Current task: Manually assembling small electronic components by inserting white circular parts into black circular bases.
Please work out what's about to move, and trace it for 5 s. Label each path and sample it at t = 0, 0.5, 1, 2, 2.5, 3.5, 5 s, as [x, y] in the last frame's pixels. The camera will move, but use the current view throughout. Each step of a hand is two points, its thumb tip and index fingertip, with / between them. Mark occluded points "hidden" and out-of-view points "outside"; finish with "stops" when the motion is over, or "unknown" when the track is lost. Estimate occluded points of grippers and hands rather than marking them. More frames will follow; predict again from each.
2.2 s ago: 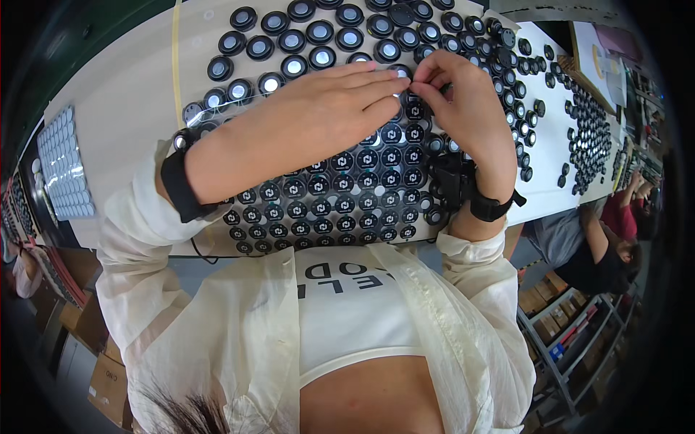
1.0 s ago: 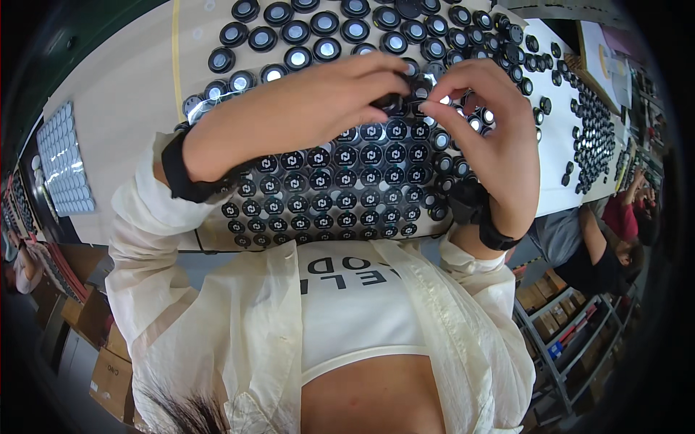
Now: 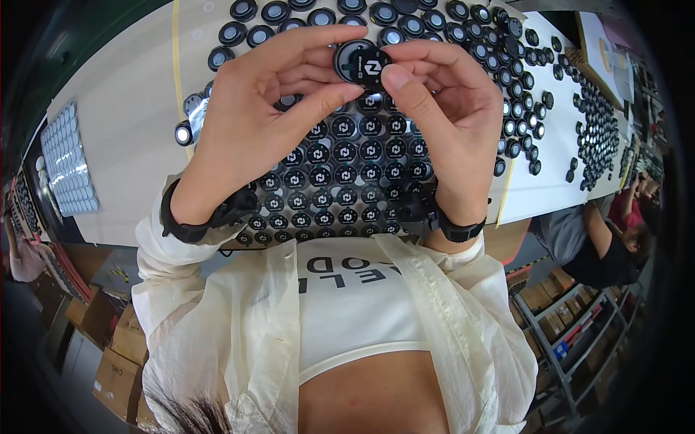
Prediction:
black round base: hidden hidden hidden hidden [365, 101] [357, 107] [353, 79]
round black logo sticker: hidden hidden hidden hidden [398, 97] [385, 119] [363, 83]
left hand: [349, 98]/[358, 34] [347, 103]/[366, 40] [343, 94]/[367, 38] outside [351, 117]/[378, 84] [346, 121]/[374, 86] [346, 112]/[355, 53]
right hand: [386, 77]/[391, 50] [380, 78]/[382, 61] [377, 74]/[380, 57] [443, 99]/[445, 77] [405, 95]/[408, 87] [401, 122]/[411, 111] [373, 91]/[379, 71]

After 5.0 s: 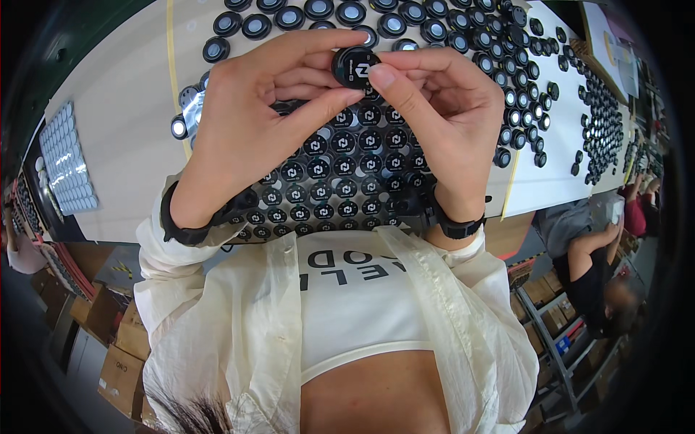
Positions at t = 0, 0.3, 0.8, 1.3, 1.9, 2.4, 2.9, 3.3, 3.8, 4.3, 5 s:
black round base: [353, 66] [352, 67] [334, 41] hidden hidden hidden hidden hidden hidden hidden hidden
round black logo sticker: [363, 69] [360, 68] [341, 40] hidden hidden hidden hidden hidden hidden hidden hidden
black round base: hidden hidden hidden hidden hidden hidden hidden [363, 56] [367, 73] [365, 72] hidden
round black logo sticker: hidden hidden hidden [417, 95] [424, 89] [417, 90] [408, 111] [431, 94] [384, 75] [375, 73] hidden
left hand: [346, 100]/[354, 39] [341, 100]/[352, 40] [325, 74]/[340, 23] outside outside [369, 108]/[393, 80] [374, 105]/[399, 82] [350, 88]/[374, 24] [351, 103]/[356, 37] [350, 97]/[351, 42] outside
right hand: [374, 78]/[380, 58] [372, 74]/[376, 58] [363, 79]/[360, 37] [391, 102]/[387, 53] [426, 91]/[435, 78] [427, 83]/[430, 74] [421, 117]/[433, 107] [444, 107]/[453, 83] [401, 90]/[394, 58] [386, 80]/[383, 60] [412, 83]/[406, 55]

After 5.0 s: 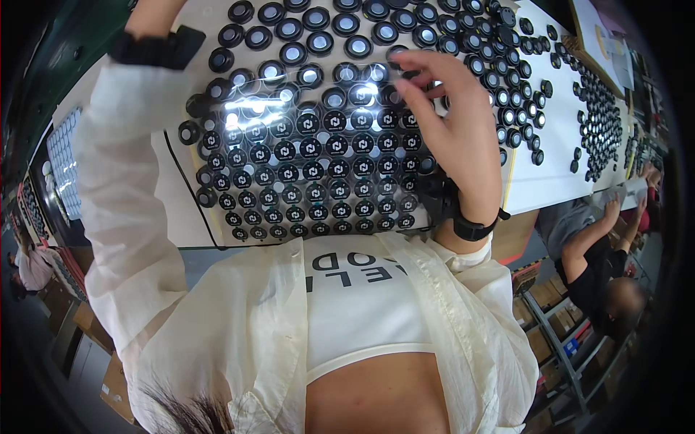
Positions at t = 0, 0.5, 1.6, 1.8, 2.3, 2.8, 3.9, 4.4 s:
black round base: hidden hidden hidden hidden [357, 50] [361, 58] hidden [372, 65]
round black logo sticker: [388, 95] [384, 90] [360, 96] [373, 64] [376, 56] [370, 58] hidden [378, 61]
left hand: outside [334, 112]/[365, 72] [295, 10]/outside outside [345, 69]/[364, 30] [344, 84]/[355, 33] outside [359, 32]/[388, 48]
right hand: [407, 86]/[401, 60] [384, 93]/[384, 77] [376, 102]/[380, 90] [379, 76]/[383, 49] [388, 62]/[395, 35] [384, 64]/[390, 52] [371, 71]/[378, 24] [393, 65]/[369, 24]

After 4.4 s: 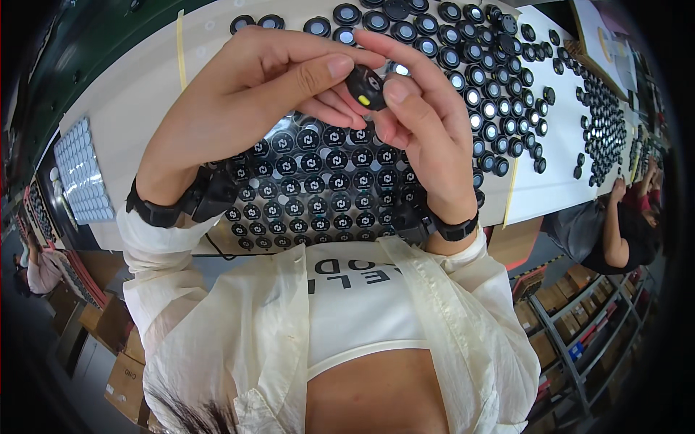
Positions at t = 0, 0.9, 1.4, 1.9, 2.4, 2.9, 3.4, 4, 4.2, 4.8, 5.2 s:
clear sheet of black logo stickers: [312, 163] [312, 163] [312, 163] [312, 163] [312, 163] [312, 163] [312, 163] [305, 166] [305, 170] [311, 183] [309, 187]
black round base: [366, 87] [369, 91] [369, 99] [377, 89] [380, 80] [352, 44] hidden hidden hidden hidden hidden
round black logo sticker: [371, 84] [370, 92] [370, 100] [378, 90] [382, 77] hidden hidden hidden hidden hidden hidden
black round base: [242, 25] [242, 25] [242, 25] [242, 25] [242, 25] [242, 25] [242, 25] [245, 31] [327, 112] [305, 96] [286, 84]
round black logo sticker: hidden hidden hidden hidden hidden hidden [362, 134] [353, 135] [352, 137] [357, 160] [344, 179]
left hand: [350, 57]/[382, 67] [353, 117]/[374, 55] [362, 117]/[373, 65] [370, 105]/[378, 61] [331, 55]/[369, 60] [341, 56]/[352, 27] outside [258, 34]/[256, 5] [323, 125]/[342, 92] [335, 152]/[355, 118] [329, 150]/[353, 118]
right hand: [386, 87]/[362, 41] [364, 132]/[388, 27] [375, 121]/[368, 64] [385, 106]/[382, 55] [398, 94]/[386, 41] [370, 99]/[383, 32] [378, 94]/[385, 46] [379, 135]/[379, 123] [373, 128]/[374, 123] [378, 151]/[382, 147] [384, 176]/[382, 170]

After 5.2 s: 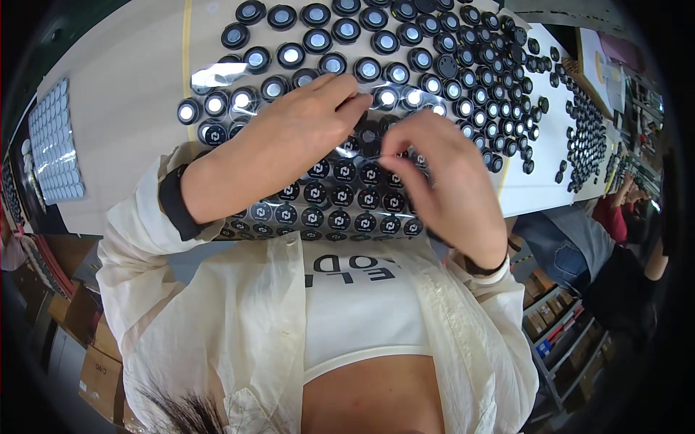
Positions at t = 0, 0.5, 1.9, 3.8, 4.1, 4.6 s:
clear sheet of black logo stickers: [317, 166] [343, 105] [361, 104] [352, 92] [348, 93] [335, 108]
black round base: [357, 49] [353, 11] [430, 54] hidden hidden hidden
round black logo sticker: [371, 158] hidden [428, 61] hidden hidden hidden
black round base: hidden hidden hidden hidden [360, 47] [361, 66]
round black logo sticker: hidden hidden hidden hidden [398, 50] [394, 64]
left hand: [339, 130]/[372, 100] [297, 46]/outside [376, 86]/[383, 26] outside [346, 59]/[372, 35] [346, 73]/[387, 46]
right hand: [399, 161]/[402, 155] [427, 136]/[432, 135] [420, 75]/[422, 42] [420, 96]/[418, 72] [402, 53]/[404, 41] [407, 60]/[409, 53]

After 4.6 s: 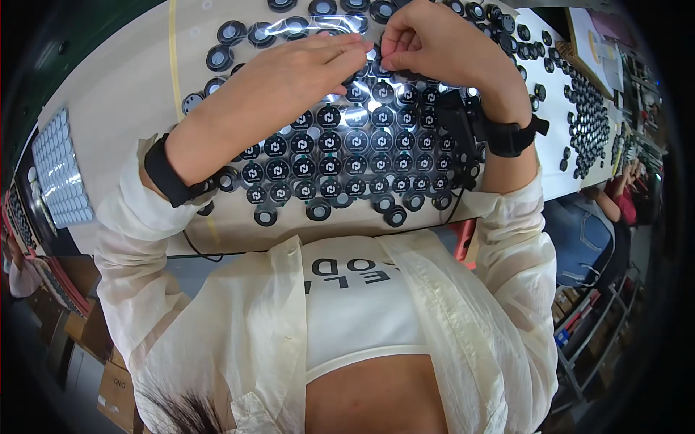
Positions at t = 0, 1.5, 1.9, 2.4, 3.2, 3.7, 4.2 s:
clear sheet of black logo stickers: [329, 117] [334, 117] [334, 117] [334, 117] [338, 110] [334, 120] [353, 116]
black round base: [350, 74] [374, 87] [369, 73] hidden hidden hidden hidden
round black logo sticker: [383, 67] [383, 88] [376, 72] hidden hidden hidden hidden
black round base: [281, 2] [281, 2] [281, 2] [281, 2] [355, 51] [384, 82] [403, 76]
round black logo sticker: hidden hidden hidden hidden [413, 94] [409, 91] [448, 108]
left hand: [336, 82]/[372, 51] [351, 106]/[363, 54] [349, 94]/[361, 43] outside [328, 62]/[358, 33] [367, 113]/[390, 88] [357, 99]/[397, 59]
right hand: [395, 62]/[397, 54] [398, 96]/[397, 74] [383, 88]/[386, 63] [406, 87]/[411, 45] [419, 95]/[424, 77] [413, 84]/[409, 66] [451, 126]/[460, 110]

